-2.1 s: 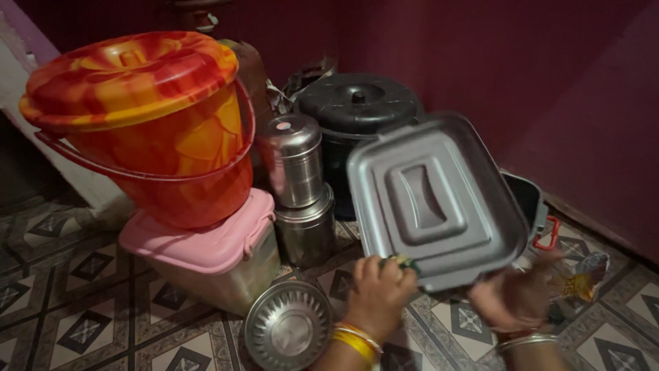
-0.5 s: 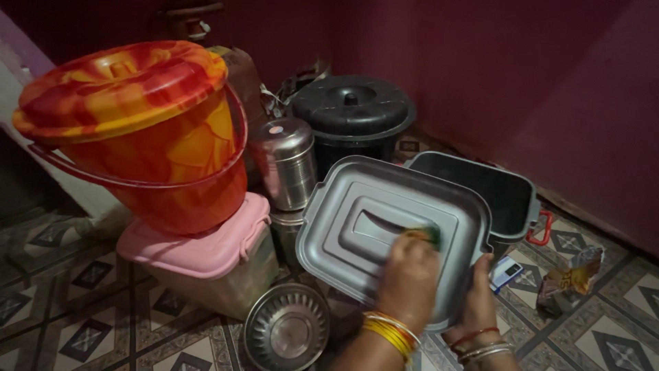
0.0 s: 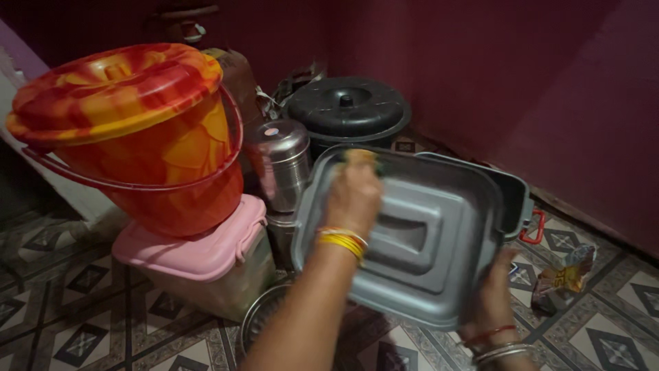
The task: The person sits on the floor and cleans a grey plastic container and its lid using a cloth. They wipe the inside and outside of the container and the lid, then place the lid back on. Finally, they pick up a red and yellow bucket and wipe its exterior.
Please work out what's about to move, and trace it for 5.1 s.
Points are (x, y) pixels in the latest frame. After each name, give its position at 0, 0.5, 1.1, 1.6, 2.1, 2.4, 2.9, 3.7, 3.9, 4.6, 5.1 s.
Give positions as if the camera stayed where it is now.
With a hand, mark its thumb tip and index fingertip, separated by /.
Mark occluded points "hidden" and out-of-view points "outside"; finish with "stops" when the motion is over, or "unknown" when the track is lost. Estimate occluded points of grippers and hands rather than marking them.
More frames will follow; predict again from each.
grey plastic lid: (396, 235) (442, 207) (447, 189) (440, 189) (426, 199) (464, 214) (450, 244) (398, 251) (391, 247) (385, 279) (409, 271)
green and yellow cloth: (360, 160) (364, 215) (431, 223) (448, 231) (449, 238) (488, 258) (480, 279) (443, 254) (432, 248) (413, 266) (443, 266)
grey plastic container with red latches: (507, 201) (507, 201) (507, 201) (507, 201) (507, 201) (507, 201) (507, 201) (507, 201) (507, 201) (507, 201) (456, 195)
printed foil packet: (564, 276) (564, 276) (564, 276) (564, 276) (564, 276) (564, 276) (578, 265) (524, 142) (488, 179) hidden hidden
left hand: (366, 179)/(364, 180) (371, 224)/(375, 221) (448, 238)/(438, 238) (435, 252)/(449, 240) (449, 270)/(469, 252) (491, 294)/(504, 278) (484, 309)/(498, 290) (452, 284)/(460, 258) (437, 280)/(447, 254) (425, 299)/(421, 270) (452, 305)/(458, 275)
right hand: (516, 249)/(475, 239) (556, 250)/(508, 230) (555, 225)/(508, 198) (551, 212)/(497, 198) (528, 258)/(515, 258) (563, 263)/(562, 261) (555, 283)/(566, 286) (522, 149)/(531, 134) (474, 186)/(483, 169) (475, 274)/(471, 285) (484, 222)/(482, 231)

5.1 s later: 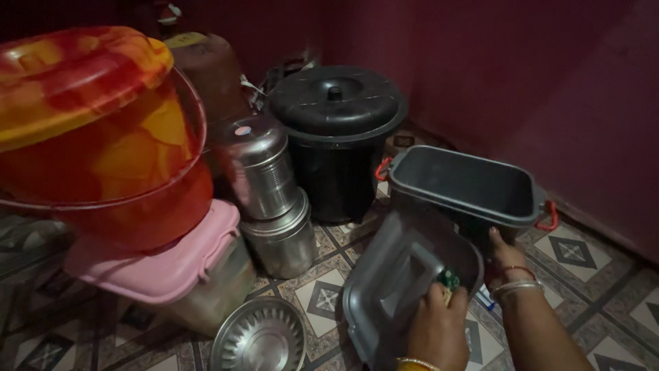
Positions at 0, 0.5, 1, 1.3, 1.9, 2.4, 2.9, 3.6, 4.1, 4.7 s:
grey plastic lid: (407, 285) (394, 287) (394, 312) (401, 325) (400, 333) (400, 330) (400, 329) (400, 246) (394, 271) (401, 348)
green and yellow cloth: (446, 281) hidden hidden hidden (446, 316) hidden hidden hidden hidden hidden
grey plastic container with red latches: (463, 206) (457, 202) (454, 200) (454, 200) (454, 200) (454, 200) (454, 200) (457, 192) (453, 209) (435, 271)
blue soap packet: (484, 299) (484, 299) (484, 299) (491, 267) (494, 258) (494, 255) (578, 233) (483, 171) (484, 204) outside
left hand: (455, 327)/(463, 292) (446, 278)/(442, 225) (453, 321)/(449, 301) (460, 324)/(459, 315) (463, 340)/(464, 331) (462, 339)/(462, 330) (457, 339)/(460, 331) (436, 224)/(436, 202) (435, 256)/(425, 244) (422, 347)/(439, 326)
right hand: (491, 228)/(488, 236) (475, 236)/(491, 231) (477, 294)/(490, 267) (478, 297)/(484, 268) (483, 301)/(492, 289) (483, 294)/(516, 303) (577, 239)/(616, 246) (492, 211)/(520, 191) (490, 209)/(510, 191) (452, 243)/(478, 209)

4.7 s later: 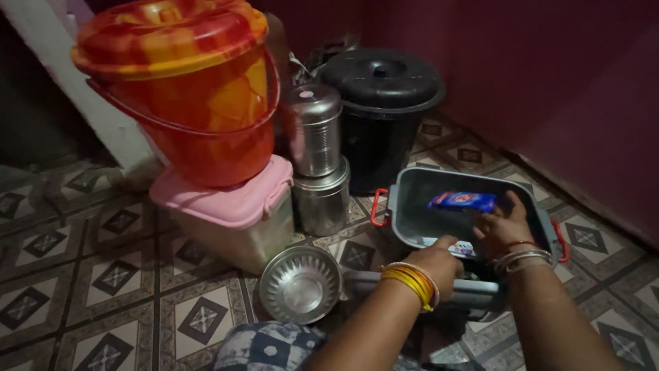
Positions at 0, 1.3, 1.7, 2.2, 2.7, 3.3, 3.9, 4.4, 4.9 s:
grey plastic lid: (424, 291) (473, 232) (469, 213) (462, 219) (463, 216) (467, 221) (464, 209) (453, 207) (460, 210)
green and yellow cloth: hidden hidden hidden (398, 230) (395, 251) (391, 276) hidden hidden hidden
grey plastic container with red latches: (463, 229) (458, 287) (461, 271) (455, 280) (445, 278) (464, 276) (456, 258) (430, 267) (467, 273)
left hand: (443, 290)/(460, 277) (427, 226)/(392, 191) (432, 205)/(396, 196) (425, 207)/(390, 212) (418, 201)/(390, 203) (394, 227)/(382, 229) (407, 227)/(392, 221) (493, 231)/(480, 215) (505, 238)/(477, 225)
right hand: (478, 215)/(505, 191) (567, 185)/(558, 214) (515, 212)/(545, 211) (507, 215)/(542, 228) (422, 212)/(443, 184) (379, 207)/(403, 186) (387, 178)/(398, 180) (496, 206)/(527, 196) (522, 215)/(522, 234)

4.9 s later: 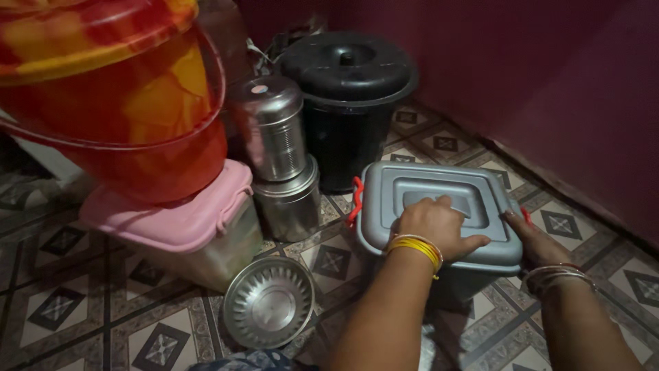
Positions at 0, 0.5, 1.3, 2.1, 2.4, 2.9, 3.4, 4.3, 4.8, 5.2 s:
grey plastic lid: (438, 211) (437, 206) (437, 205) (537, 233) outside outside outside outside outside outside
green and yellow cloth: hidden hidden (452, 208) (457, 237) (575, 266) outside (648, 290) outside outside (608, 286)
grey plastic container with red latches: (448, 278) (451, 278) (425, 271) (523, 313) outside outside outside outside outside outside
left hand: (487, 243)/(457, 227) (484, 231)/(454, 211) (475, 248)/(471, 229) (495, 259)/(452, 232) (599, 294)/(572, 263) outside outside outside outside (622, 298)/(603, 281)
right hand: (504, 211)/(504, 230) (500, 213)/(510, 235) (495, 220)/(525, 204) (588, 253)/(590, 278) outside outside outside outside outside (600, 281)/(585, 277)

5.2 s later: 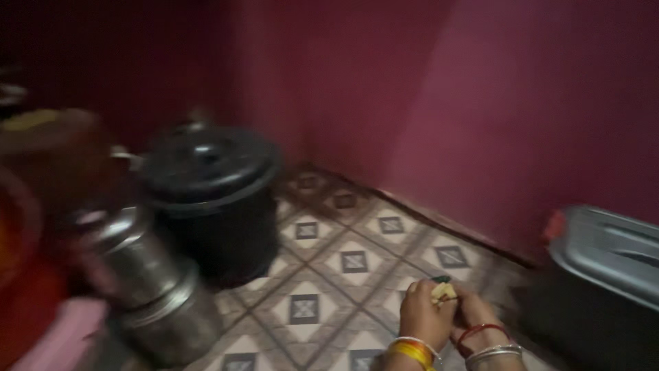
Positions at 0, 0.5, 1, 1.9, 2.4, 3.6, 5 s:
green and yellow cloth: (443, 291) (183, 264) outside (217, 239) hidden hidden (274, 336)
red and yellow bucket: (21, 278) (21, 278) outside (236, 195) (321, 331) (349, 278) (293, 259)
red and yellow bucket lid: outside outside outside (148, 94) (250, 268) (211, 289) (187, 351)
left hand: (453, 298)/(439, 288) (191, 270)/(173, 247) outside (150, 198)/(194, 189) (289, 302)/(260, 271) (244, 325)/(205, 314) (321, 327)/(320, 305)
right hand: (451, 284)/(442, 284) (200, 246)/(197, 246) outside (251, 124)/(252, 115) (330, 254)/(326, 250) (399, 287)/(403, 286) (324, 280)/(330, 272)

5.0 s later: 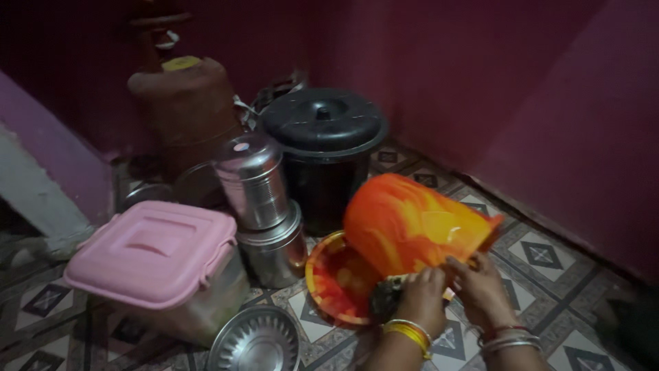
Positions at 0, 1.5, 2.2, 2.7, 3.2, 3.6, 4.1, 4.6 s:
green and yellow cloth: (389, 297) (424, 279) (328, 313) hidden hidden hidden hidden hidden
red and yellow bucket: (417, 229) (459, 206) (383, 257) (388, 256) (399, 249) stops
yellow noodle packet: (515, 352) (515, 352) (515, 352) (524, 346) (528, 331) stops
clear plastic bag of food: (413, 292) (413, 292) (413, 292) (413, 292) (388, 295) (400, 298) (505, 308) (509, 321)
left hand: (441, 301)/(444, 280) (469, 291)/(474, 278) (374, 273)/(368, 265) (377, 271)/(371, 262) (375, 268)/(366, 259) (373, 269)/(359, 261) (373, 269)/(355, 262) (363, 273)/(346, 267)
right hand: (451, 256)/(453, 250) (490, 256)/(485, 244) (474, 311)/(486, 312) (485, 362)/(491, 355) (401, 303)/(410, 274) (415, 303)/(432, 300) (524, 294)/(533, 308) (403, 311)/(418, 294)

